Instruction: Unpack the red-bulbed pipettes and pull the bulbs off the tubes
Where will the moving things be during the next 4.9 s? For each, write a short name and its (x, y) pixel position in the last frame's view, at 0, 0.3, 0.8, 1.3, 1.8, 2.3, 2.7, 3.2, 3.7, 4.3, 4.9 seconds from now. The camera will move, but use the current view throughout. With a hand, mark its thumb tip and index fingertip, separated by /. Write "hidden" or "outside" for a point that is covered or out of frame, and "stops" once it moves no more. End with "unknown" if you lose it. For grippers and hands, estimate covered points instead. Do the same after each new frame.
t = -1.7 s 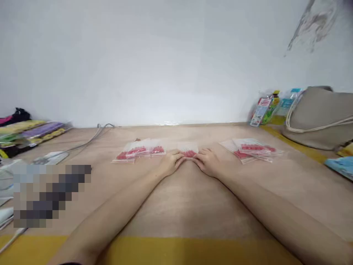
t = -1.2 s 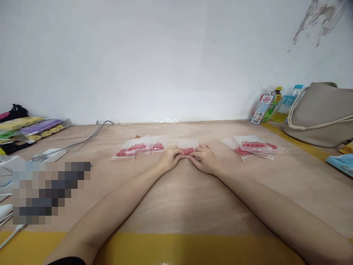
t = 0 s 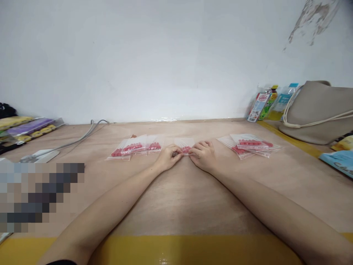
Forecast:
clear zip bag for pipettes: (185, 146) (185, 146) (185, 144) (185, 145) (187, 155) (182, 155) (180, 156) (180, 155) (180, 156) (178, 154) (177, 153)
bunch of red-bulbed pipettes: hidden hidden hidden hidden hidden hidden hidden (188, 153) (190, 151) (198, 149) (204, 144)
left hand: (183, 154)/(183, 155) (183, 153)/(183, 154) (186, 151)/(188, 153) (182, 149)/(183, 152) (181, 151)/(182, 144) (180, 161)/(179, 152) (179, 159)/(179, 151) (178, 158)/(179, 154) (178, 159)/(179, 154) (174, 158)/(174, 152) (174, 159)/(174, 153)
right hand: (191, 152)/(189, 154) (189, 153)/(186, 153) (188, 152)/(187, 153) (186, 154)/(186, 155) (201, 153)/(201, 156) (194, 155)/(189, 153) (190, 163)/(186, 154) (188, 161)/(190, 157) (191, 157)/(195, 154) (200, 149)/(201, 147) (208, 150)/(204, 149)

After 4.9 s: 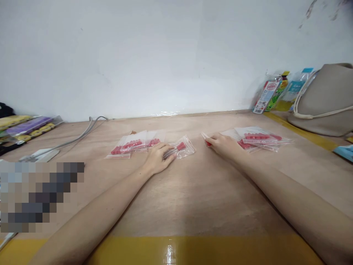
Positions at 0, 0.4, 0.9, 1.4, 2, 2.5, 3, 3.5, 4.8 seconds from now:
clear zip bag for pipettes: (178, 149) (179, 150) (180, 154) (178, 157) (178, 155) (178, 155) (173, 159) (174, 153) (159, 142)
bunch of red-bulbed pipettes: (207, 141) (206, 144) (202, 143) (202, 143) (202, 143) (202, 143) (192, 145) stops
bunch of red-bulbed pipettes: (178, 149) (179, 148) (182, 152) (183, 156) (197, 141) (196, 138) (198, 139) (200, 139) (205, 141)
left hand: (175, 155)/(175, 149) (176, 155)/(177, 149) (177, 159)/(182, 152) (177, 162)/(180, 151) (178, 163)/(171, 159) (179, 161)/(182, 152) (178, 156)/(174, 148) (180, 157)/(179, 150) (170, 142)/(170, 142)
right hand: (211, 145)/(207, 144) (207, 148)/(205, 140) (194, 149)/(191, 149) (189, 157)/(190, 153) (202, 138)/(203, 135) (201, 141)/(195, 139) (197, 148)/(193, 145) (196, 148)/(191, 146) (227, 137)/(234, 132)

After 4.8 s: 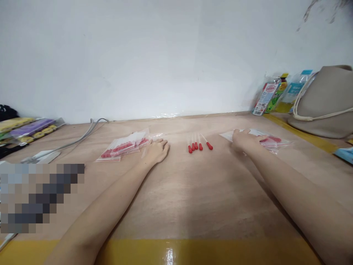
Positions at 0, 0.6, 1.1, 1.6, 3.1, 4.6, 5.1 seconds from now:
clear zip bag for pipettes: (263, 138) (191, 144) (186, 176) (181, 171) (176, 183) stops
left hand: (169, 144)/(169, 144) (160, 131)/(160, 124) (189, 169)/(192, 157) (179, 168)/(183, 159) (185, 167)/(189, 170) stops
right hand: (227, 139)/(234, 134) (195, 135)/(200, 127) (186, 164)/(189, 152) (192, 172)/(194, 160) (188, 174)/(193, 176) (193, 173)/(190, 170) (193, 167)/(192, 173)

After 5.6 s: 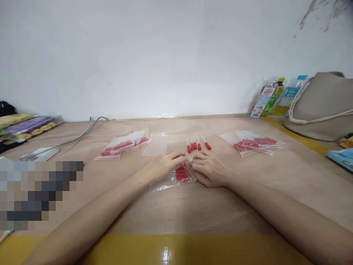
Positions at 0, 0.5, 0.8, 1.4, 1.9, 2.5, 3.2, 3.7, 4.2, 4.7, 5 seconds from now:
clear zip bag for pipettes: (175, 177) (179, 171) (180, 166) (180, 164) (180, 167) (180, 164) (180, 164) (181, 164) (180, 169) (181, 167) (183, 166)
bunch of red-bulbed pipettes: hidden hidden hidden hidden (186, 163) (217, 127) (209, 143) stops
bunch of red-bulbed pipettes: hidden hidden hidden hidden hidden (181, 166) (181, 165) (182, 165) (182, 167) (186, 165) (192, 158)
left hand: (181, 163)/(188, 161) (179, 179)/(182, 160) (181, 173)/(184, 156) (182, 170)/(184, 156) (183, 172)/(185, 157) (180, 171)/(182, 155) (180, 170)/(182, 157) stops
right hand: (195, 173)/(193, 173) (190, 166)/(185, 167) (193, 162)/(185, 152) (189, 161)/(193, 159) (188, 166)/(184, 162) (225, 129)/(224, 125) (213, 148)/(207, 147) (208, 149)/(206, 146) (189, 176)/(185, 168) (190, 171)/(189, 168) (194, 161)/(192, 157)

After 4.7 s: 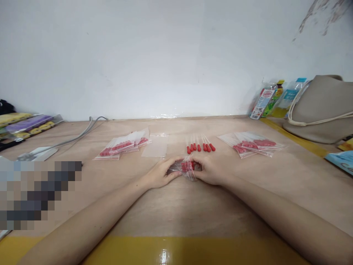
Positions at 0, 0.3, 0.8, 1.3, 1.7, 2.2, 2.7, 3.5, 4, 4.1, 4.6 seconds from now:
clear zip bag for pipettes: (180, 169) (183, 167) (183, 167) (183, 168) (183, 168) (183, 167) (180, 171) (180, 172) (167, 153) (163, 149) (158, 144)
bunch of red-bulbed pipettes: (186, 166) (191, 160) (199, 154) (212, 136) (206, 143) (210, 145) stops
left hand: (181, 173)/(186, 158) (180, 173)/(184, 158) (180, 173)/(183, 158) (180, 173)/(183, 159) (180, 173)/(184, 159) (180, 173)/(184, 158) (181, 185)/(184, 163) (177, 174)/(179, 157) (157, 148)/(161, 148) (155, 147)/(158, 145) (167, 155)/(163, 147)
right hand: (189, 172)/(188, 169) (194, 163)/(191, 159) (206, 151)/(204, 149) (215, 137)/(210, 134) (205, 149)/(198, 148) (200, 159)/(199, 159) (194, 177)/(187, 160) (194, 170)/(197, 170) (227, 139)/(233, 137) (231, 140)/(239, 136) (242, 151)/(242, 147)

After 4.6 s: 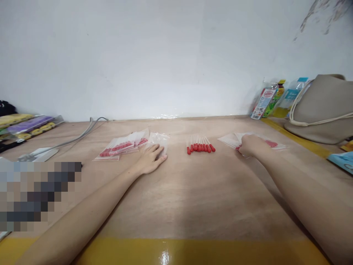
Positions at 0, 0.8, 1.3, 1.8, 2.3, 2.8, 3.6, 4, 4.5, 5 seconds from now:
clear zip bag of red-bulbed pipettes: hidden hidden hidden hidden (172, 177) (173, 178) (169, 168) (170, 178) (170, 180) (169, 184)
clear zip bag of red-bulbed pipettes: hidden hidden hidden hidden hidden (186, 186) (176, 195) (212, 171) (238, 159) (241, 158)
left hand: (167, 156)/(164, 148) (160, 151)/(160, 145) (158, 149)/(154, 145) (159, 149)/(158, 147) (151, 142)/(156, 141) (183, 176)/(186, 160) (170, 158)/(168, 149) (174, 165)/(175, 158) (175, 168)/(181, 163) (179, 167)/(187, 163)
right hand: (243, 151)/(243, 148) (233, 144)/(241, 139) (236, 142)/(240, 143) (250, 135)/(250, 135) (184, 177)/(187, 181) (190, 164)/(188, 169) (194, 191)/(186, 175) (226, 154)/(216, 147) (220, 142)/(218, 140) (188, 170)/(187, 172)

